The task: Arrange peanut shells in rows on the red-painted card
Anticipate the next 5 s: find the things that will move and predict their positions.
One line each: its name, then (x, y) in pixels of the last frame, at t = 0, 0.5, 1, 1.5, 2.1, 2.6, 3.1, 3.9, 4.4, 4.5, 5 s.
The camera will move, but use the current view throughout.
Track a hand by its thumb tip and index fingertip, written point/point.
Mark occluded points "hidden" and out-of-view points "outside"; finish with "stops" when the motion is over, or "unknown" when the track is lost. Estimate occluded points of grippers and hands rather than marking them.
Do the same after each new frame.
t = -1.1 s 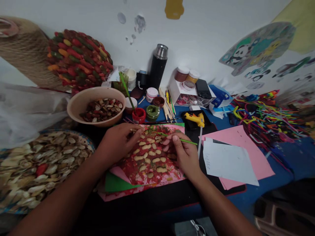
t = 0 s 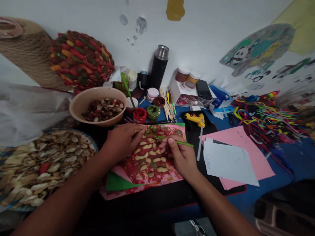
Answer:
green paintbrush: (176, 142) (179, 139) (174, 139) (182, 141) (186, 141) (184, 141) (184, 139) (179, 135) (170, 137) (173, 136) (173, 134)
thin wooden stick: (139, 131) (139, 131) (138, 131) (139, 131) (141, 133) (141, 133) (133, 126) (131, 125) (133, 128) stops
left hand: (144, 131)/(147, 131) (144, 132)/(147, 131) (144, 131)/(147, 130) (146, 132)/(148, 133) (148, 134)/(150, 136) (147, 134)/(150, 136) (140, 127)/(141, 127) (137, 126)/(138, 125) stops
right hand: (170, 137)/(163, 143) (171, 134)/(165, 140) (168, 133)/(161, 140) (174, 137)/(168, 143) (180, 136)/(174, 143) (179, 137)/(173, 144) (179, 134)/(173, 140) (172, 130)/(166, 136) (163, 131)/(158, 140) (165, 131)/(159, 140) (166, 130)/(161, 138)

